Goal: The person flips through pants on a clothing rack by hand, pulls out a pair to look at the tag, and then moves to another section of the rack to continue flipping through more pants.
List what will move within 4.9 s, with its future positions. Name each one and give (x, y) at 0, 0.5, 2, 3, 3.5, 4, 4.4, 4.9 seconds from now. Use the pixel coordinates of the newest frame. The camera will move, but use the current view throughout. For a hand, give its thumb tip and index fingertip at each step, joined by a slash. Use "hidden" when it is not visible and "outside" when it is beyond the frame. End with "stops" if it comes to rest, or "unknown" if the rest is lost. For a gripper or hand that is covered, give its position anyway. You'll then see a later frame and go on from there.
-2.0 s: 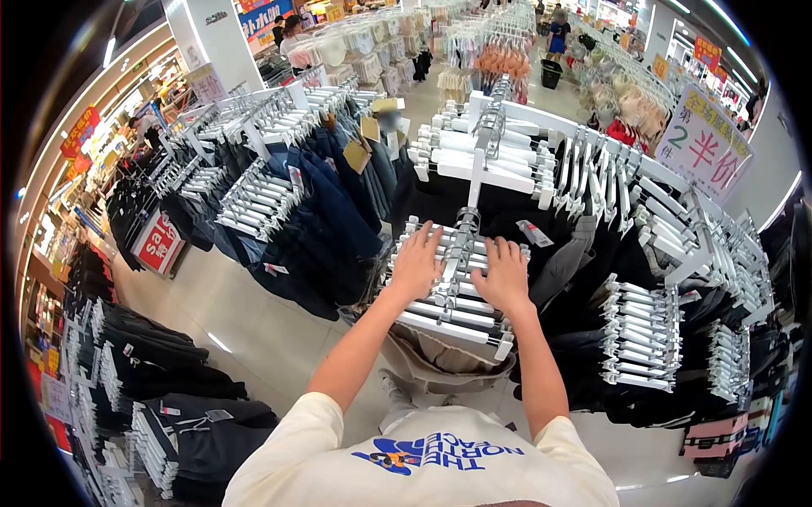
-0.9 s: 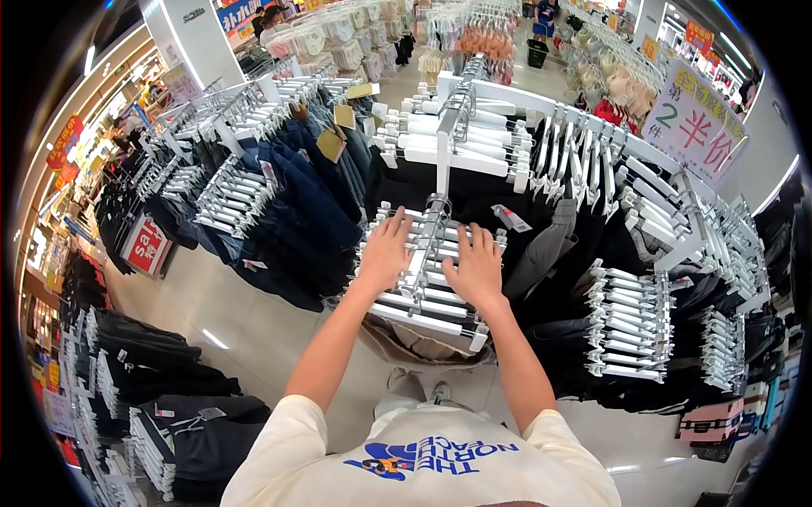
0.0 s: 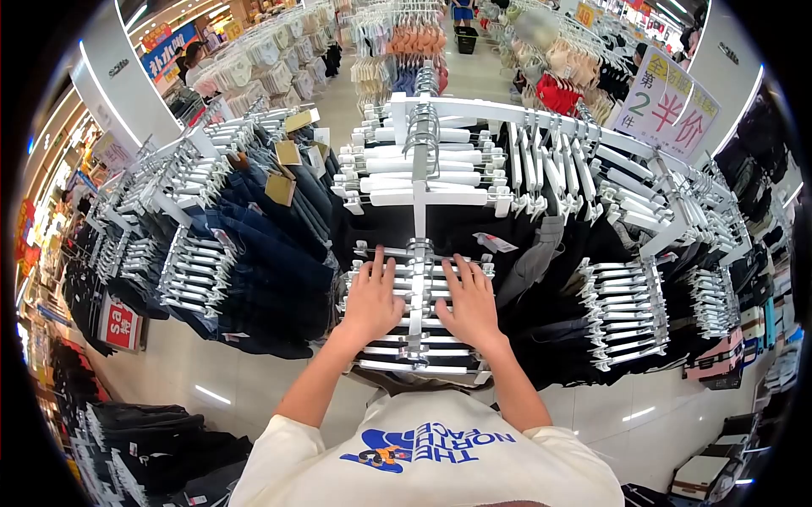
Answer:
left hand: (396, 298)/(389, 262) (394, 293)/(389, 256) (410, 184)/(413, 168) (416, 182)/(415, 170) (413, 185)/(415, 171) (411, 183)/(413, 169) (409, 183)/(411, 170) (390, 186)/(395, 178)
right hand: (442, 300)/(449, 262) (441, 299)/(446, 262) (464, 184)/(464, 180) (454, 200)/(461, 210) (458, 195)/(463, 203) (460, 187)/(463, 182) stops

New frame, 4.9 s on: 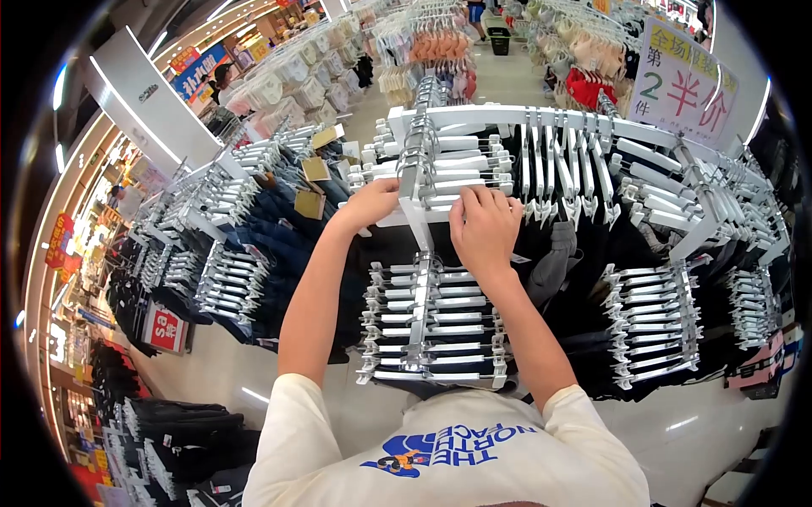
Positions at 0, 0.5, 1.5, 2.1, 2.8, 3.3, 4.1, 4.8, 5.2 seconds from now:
black pants on white clip hanger: (434, 200) (428, 199) (415, 201) (419, 204) stops
left hand: (401, 199)/(408, 190) (400, 199)/(399, 193) (345, 202)/(340, 198) (349, 205)/(349, 212) (356, 212)/(381, 190) (369, 186)/(380, 172) (368, 195)/(380, 185) stops
right hand: (459, 202)/(462, 196) (464, 205)/(465, 196) (452, 213)/(455, 201) (457, 210)/(465, 192) (463, 202)/(467, 180) (462, 203)/(465, 187) (463, 194)/(464, 175) stops

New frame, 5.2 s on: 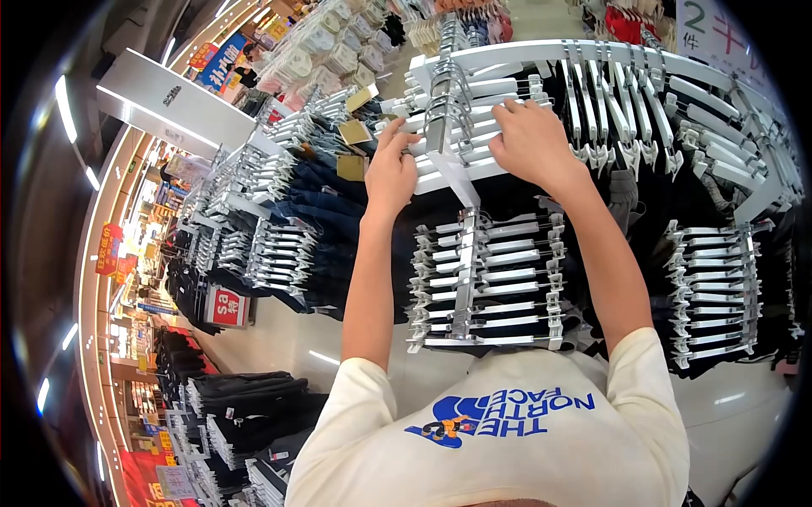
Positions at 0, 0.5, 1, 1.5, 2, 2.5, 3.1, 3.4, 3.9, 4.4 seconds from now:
left hand: (404, 156)/(416, 141) (405, 158)/(417, 143) (405, 154)/(416, 135) (406, 156)/(414, 135) (404, 154)/(402, 122) (404, 155)/(408, 114) stops
right hand: (500, 134)/(505, 118) (500, 126)/(502, 109) (502, 123)/(505, 117) (500, 118)/(503, 110) (499, 123)/(502, 111) (497, 126)/(500, 118) (502, 122)/(508, 113) stops

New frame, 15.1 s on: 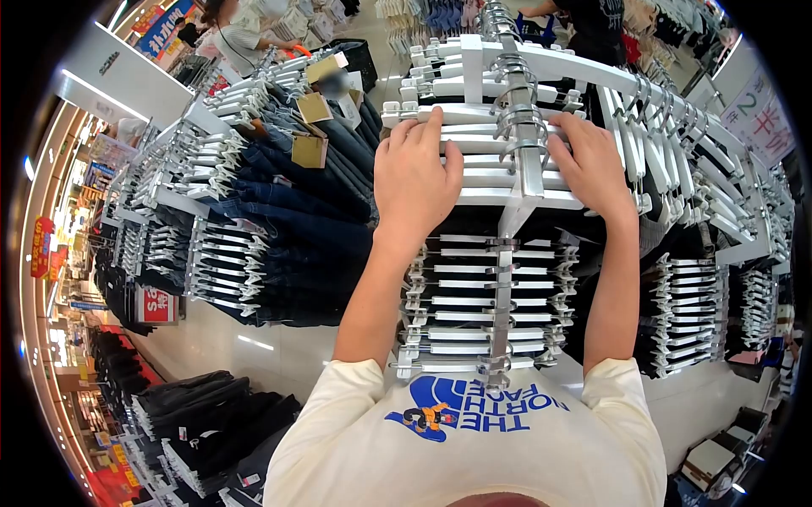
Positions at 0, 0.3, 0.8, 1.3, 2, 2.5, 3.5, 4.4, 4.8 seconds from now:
black smartphone: hidden hidden hidden hidden hidden (560, 416) (555, 413) (556, 394) (557, 397)
left hand: (450, 145)/(438, 111) (450, 144)/(436, 111) (445, 144)/(442, 121) (461, 188)/(462, 164) (461, 213)/(454, 182) (454, 205)/(448, 179) (446, 204)/(442, 177) (463, 192)/(431, 164) unknown
right hand: (555, 138)/(554, 123) (556, 137)/(557, 125) (556, 139)/(557, 129) (627, 186)/(622, 165) (563, 392)/(564, 390) (550, 399)/(550, 398) (548, 403)/(542, 401) (562, 397)/(560, 385) (563, 405)/(560, 390)

